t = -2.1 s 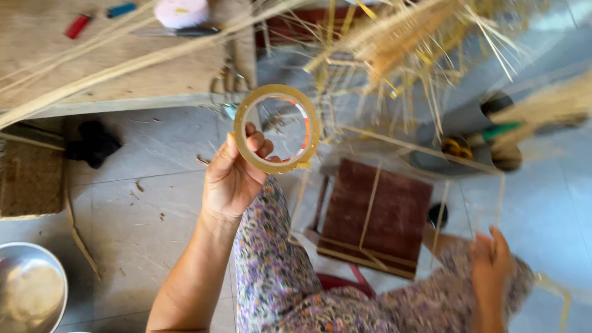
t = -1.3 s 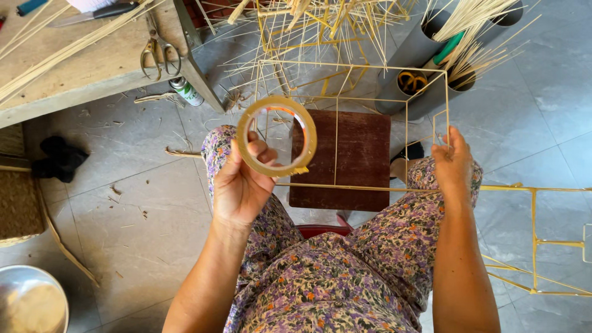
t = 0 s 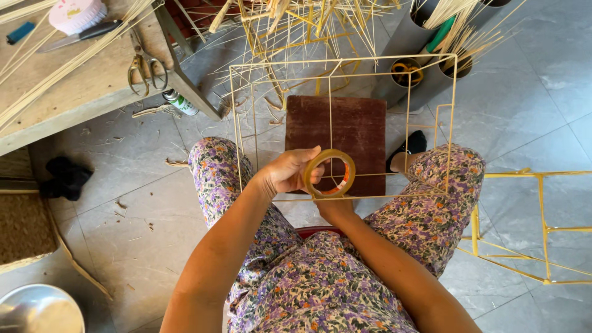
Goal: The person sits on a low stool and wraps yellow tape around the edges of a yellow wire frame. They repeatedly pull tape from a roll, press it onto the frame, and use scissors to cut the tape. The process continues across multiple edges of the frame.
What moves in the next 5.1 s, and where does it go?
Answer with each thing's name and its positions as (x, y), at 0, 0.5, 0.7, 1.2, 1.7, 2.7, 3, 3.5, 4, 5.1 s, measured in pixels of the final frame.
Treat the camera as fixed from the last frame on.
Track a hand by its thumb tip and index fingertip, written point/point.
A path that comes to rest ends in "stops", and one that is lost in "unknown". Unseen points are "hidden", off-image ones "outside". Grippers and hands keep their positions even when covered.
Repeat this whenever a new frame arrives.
roll of yellow tape: (329, 174) (323, 166) (318, 158) (277, 142) (318, 147) (349, 192) (358, 183) (329, 219) (254, 197) (261, 190)
dark red-brown wooden stool: (336, 146) (333, 129) stops
left hand: (317, 145)/(326, 162) (311, 136)/(322, 155) (301, 131)/(311, 144) (235, 132)/(260, 134) (270, 132)/(300, 134) (338, 189)/(346, 179) (330, 174)/(323, 170) (282, 210)/(276, 208) (223, 184)/(222, 185) (238, 183)/(240, 180)
right hand: (316, 199)/(309, 188) (322, 239)/(316, 227) (391, 184)/(385, 172) (380, 192)/(389, 187) (379, 176)/(393, 150) (370, 192)/(368, 171) (367, 194)/(369, 171) (346, 229)/(340, 219) (267, 212)/(266, 204) (275, 195)/(271, 195)

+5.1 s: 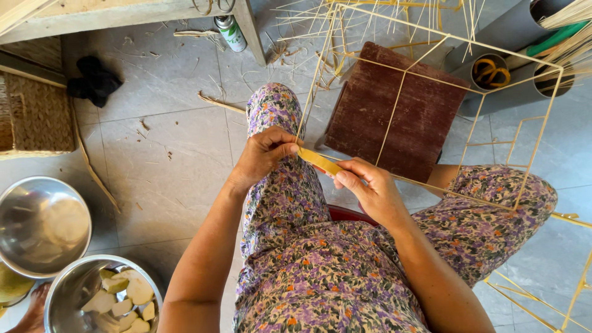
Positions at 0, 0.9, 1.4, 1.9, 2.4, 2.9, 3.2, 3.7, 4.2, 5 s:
roll of yellow tape: (322, 163) (544, 230) (540, 225) (540, 218) (533, 216) (533, 216) (533, 216) (533, 216) (539, 220) (550, 235)
box-shaped thin stick frame: (426, 107) (423, 111) (423, 111) (418, 111) (420, 108) (419, 109) (418, 109) (416, 110) (407, 110) (430, 126)
left hand: (297, 148)/(299, 144) (295, 150)/(296, 150) (297, 151)/(298, 147) (311, 158)/(313, 153) (357, 167)/(364, 162) (365, 172)/(351, 165) (354, 168)/(353, 161) (397, 185)/(379, 176) (465, 211)/(490, 200) (533, 272)/(523, 248)
right hand: (341, 174)/(333, 172) (524, 240)/(543, 239) (513, 222)/(532, 227) (509, 219)/(526, 221) (464, 202)/(467, 186) (412, 188)/(406, 162) (470, 196)/(459, 170) (416, 184)/(411, 161) (506, 228)/(544, 211) (548, 277)/(562, 253)

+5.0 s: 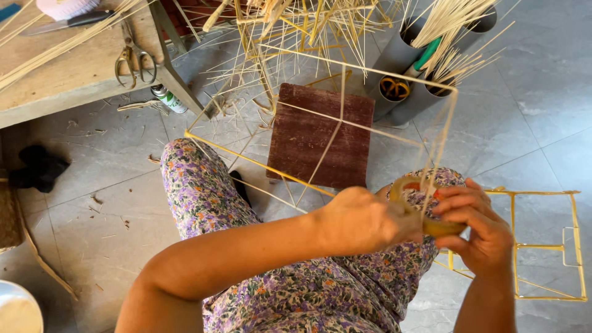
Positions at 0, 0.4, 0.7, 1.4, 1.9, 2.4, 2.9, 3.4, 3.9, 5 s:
roll of yellow tape: (427, 205) (395, 306) (332, 280) (293, 288) (475, 247) (455, 231) (393, 217) (395, 207) (398, 218) (430, 223)
box-shaped thin stick frame: (331, 139) (346, 178) (358, 199) (302, 168) (317, 163) (321, 162) (318, 161) (315, 155) (316, 160) (320, 151)
left hand: (416, 240)/(405, 222) outside/(316, 306) (288, 284)/(285, 271) (232, 254)/(237, 237) (238, 240)/(238, 235) (239, 234)/(241, 228) (303, 246)/(300, 232) (252, 240)/(248, 233) (299, 248)/(276, 240) (409, 241)/(413, 234)
right hand: (430, 241)/(441, 218) (400, 315)/(413, 287) (342, 300)/(365, 280) outside/(319, 304) (464, 275)/(491, 260) (444, 248)/(465, 237) (341, 242)/(338, 223) (384, 241)/(375, 205) (310, 246)/(307, 213) (420, 217)/(425, 213)

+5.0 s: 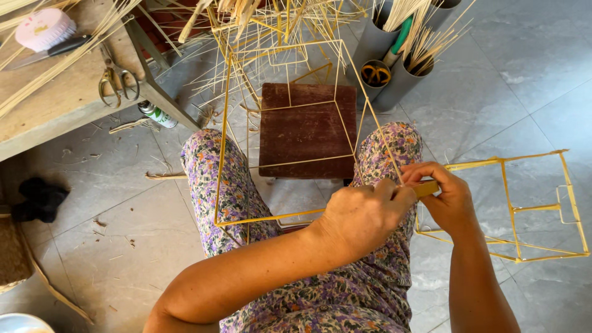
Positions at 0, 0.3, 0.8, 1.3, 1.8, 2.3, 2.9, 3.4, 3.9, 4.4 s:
roll of yellow tape: (418, 189) (410, 193) (322, 215) (225, 175) (243, 195) (492, 165) (464, 143) (417, 134) (409, 136) hidden
box-shaped thin stick frame: (303, 134) (299, 144) (285, 151) (300, 149) (281, 139) (297, 140) (304, 145) (295, 143) stops
left hand: (396, 205)/(399, 197) (373, 237)/(380, 226) (295, 261)/(259, 241) (189, 175)/(192, 165) (186, 177)/(188, 162) (189, 172)/(188, 165) (184, 172)/(188, 170) (192, 165)/(200, 163) (266, 157)/(258, 162) (230, 158)/(228, 163)
right hand: (409, 186)/(413, 181) (398, 167)/(408, 141) (335, 198)/(345, 177) (250, 179)/(245, 153) (277, 254)/(270, 207) (470, 205)/(482, 189) (453, 155)/(474, 153) (407, 147)/(402, 133) (278, 161)/(282, 158) (371, 152)/(367, 144)

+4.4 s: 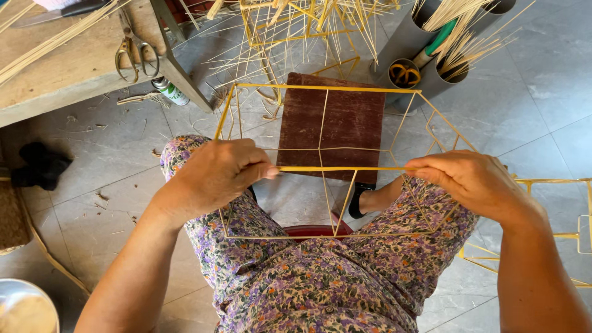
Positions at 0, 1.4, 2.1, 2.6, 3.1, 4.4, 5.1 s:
roll of yellow tape: hidden (481, 172) (508, 272) (340, 301) outside (542, 246) (468, 234)
box-shaped thin stick frame: (338, 157) (329, 156) (346, 154) (364, 196) (335, 194) (355, 189) (344, 188)
left hand: (274, 171)/(268, 174) (457, 172)/(469, 157) (473, 303)/(468, 290) (288, 301)/(285, 283) (264, 303)/(265, 277) (263, 276)/(260, 273) (264, 273)/(269, 267)
right hand: (417, 175)/(411, 165) (463, 181)/(466, 169) (482, 237)/(497, 241) (353, 285)/(381, 274) outside (533, 268)/(565, 251) (487, 243)/(490, 218)

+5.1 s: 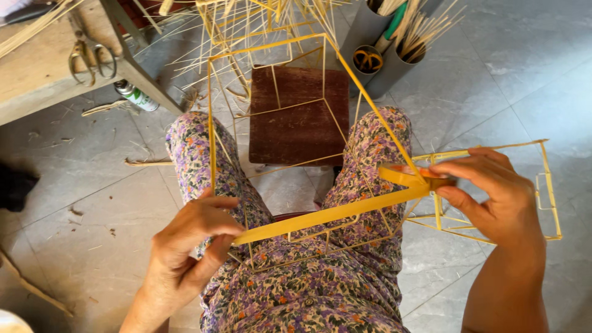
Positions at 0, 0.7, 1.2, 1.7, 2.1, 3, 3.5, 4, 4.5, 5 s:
roll of yellow tape: (416, 177) (394, 184) (395, 183) (396, 183) (396, 182) (410, 160) (302, 183) (301, 168) (400, 183) (450, 169)
box-shaped thin stick frame: (301, 148) (297, 145) (296, 140) (293, 140) (303, 140) (295, 139) (287, 127) (286, 123) (290, 126) (307, 116)
left hand: (231, 237)/(235, 230) (288, 233)/(267, 232) (283, 233)/(266, 232) (318, 228)/(297, 221) (372, 216)/(382, 190) (381, 151)/(382, 176) (240, 189)/(240, 194) (270, 201)/(242, 195) (248, 204)/(243, 197) (252, 203)/(247, 196)
right hand: (438, 186)/(438, 163) (320, 231)/(313, 210) (361, 214)/(351, 186) (393, 204)/(379, 179) (420, 200)/(416, 173) (404, 165)/(426, 166) (321, 206)/(328, 180) (321, 183)/(317, 138) (441, 207)/(406, 165) (454, 183)/(458, 153)

